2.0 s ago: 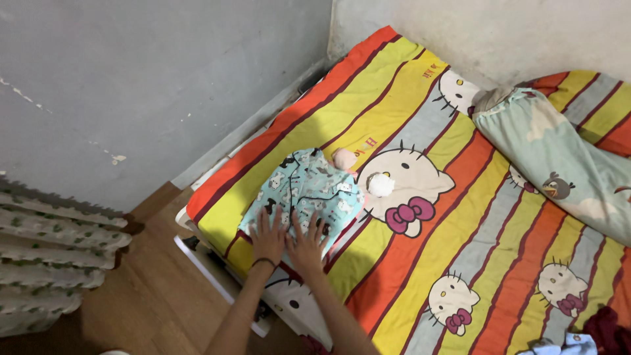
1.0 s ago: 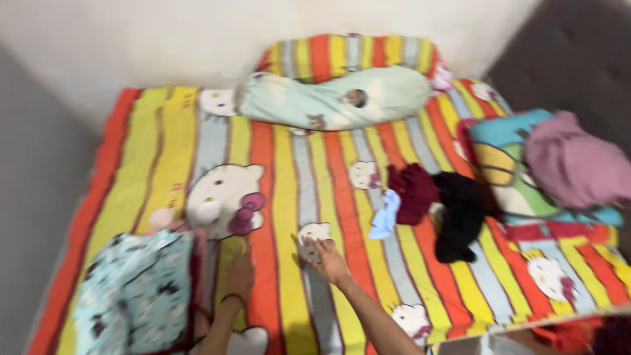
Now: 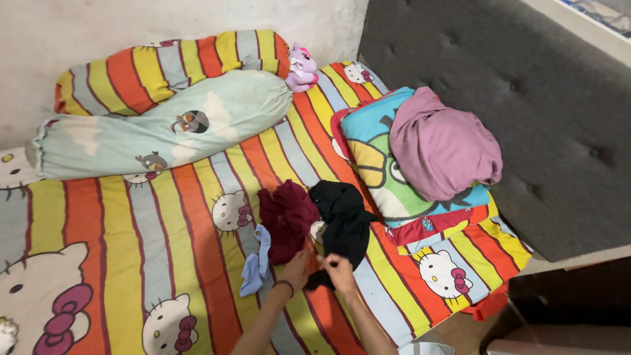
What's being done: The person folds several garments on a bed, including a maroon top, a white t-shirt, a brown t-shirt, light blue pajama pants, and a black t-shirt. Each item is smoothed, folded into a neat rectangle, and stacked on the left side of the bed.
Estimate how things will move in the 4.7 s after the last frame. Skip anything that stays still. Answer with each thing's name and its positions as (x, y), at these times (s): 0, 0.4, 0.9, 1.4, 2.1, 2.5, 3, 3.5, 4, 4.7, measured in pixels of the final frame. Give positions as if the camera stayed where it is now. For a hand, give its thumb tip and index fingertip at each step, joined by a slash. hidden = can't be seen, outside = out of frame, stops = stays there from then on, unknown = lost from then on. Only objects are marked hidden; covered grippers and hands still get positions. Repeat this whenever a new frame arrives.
black printed t-shirt: (342, 225) (309, 254) outside outside outside outside outside outside outside (95, 349)
left hand: (309, 268)/(311, 244) (299, 267)/(290, 234) outside/(109, 345) outside outside unknown
right hand: (318, 258)/(323, 266) (267, 245)/(273, 262) outside outside outside outside outside outside outside (167, 327)/(203, 303)

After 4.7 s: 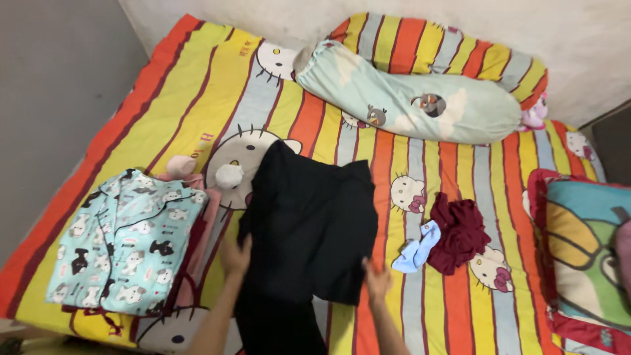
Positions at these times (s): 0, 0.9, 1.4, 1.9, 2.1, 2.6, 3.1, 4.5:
black printed t-shirt: (308, 232) (331, 101) (305, 217) (299, 245) (301, 217) (310, 209) (303, 218) (305, 238)
left hand: (254, 235)/(233, 233) (203, 59)/(224, 64) (240, 279)/(232, 269) (204, 314)/(209, 314) (213, 243)/(218, 241) (243, 248)/(231, 238) (226, 258)/(220, 256) (218, 294)/(212, 288)
right hand: (363, 254)/(382, 256) (465, 114)/(459, 109) (370, 266)/(381, 271) (361, 328)/(373, 327) (378, 267)/(364, 275) (357, 264)/(362, 260) (370, 260)/(371, 265) (370, 304)/(379, 302)

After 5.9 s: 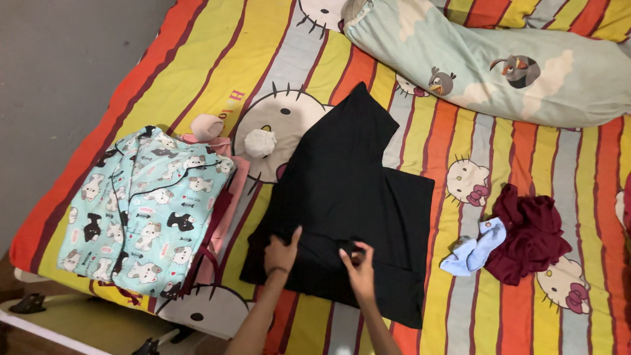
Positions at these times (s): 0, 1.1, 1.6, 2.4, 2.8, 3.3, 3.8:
black printed t-shirt: (343, 212) (350, 211) (344, 206) (346, 207) (341, 205) (343, 205) (333, 231)
left hand: (300, 229)/(283, 244) (273, 238)/(280, 237) (277, 217)/(276, 210) (275, 208)/(268, 199) (281, 218)/(280, 209) (268, 231)/(248, 226) (251, 265)/(238, 259)
right hand: (343, 253)/(354, 245) (298, 265)/(306, 256) (338, 239)/(346, 229) (353, 232)/(358, 227) (374, 280)/(382, 262) (406, 275)/(423, 280) (416, 301)/(424, 303)

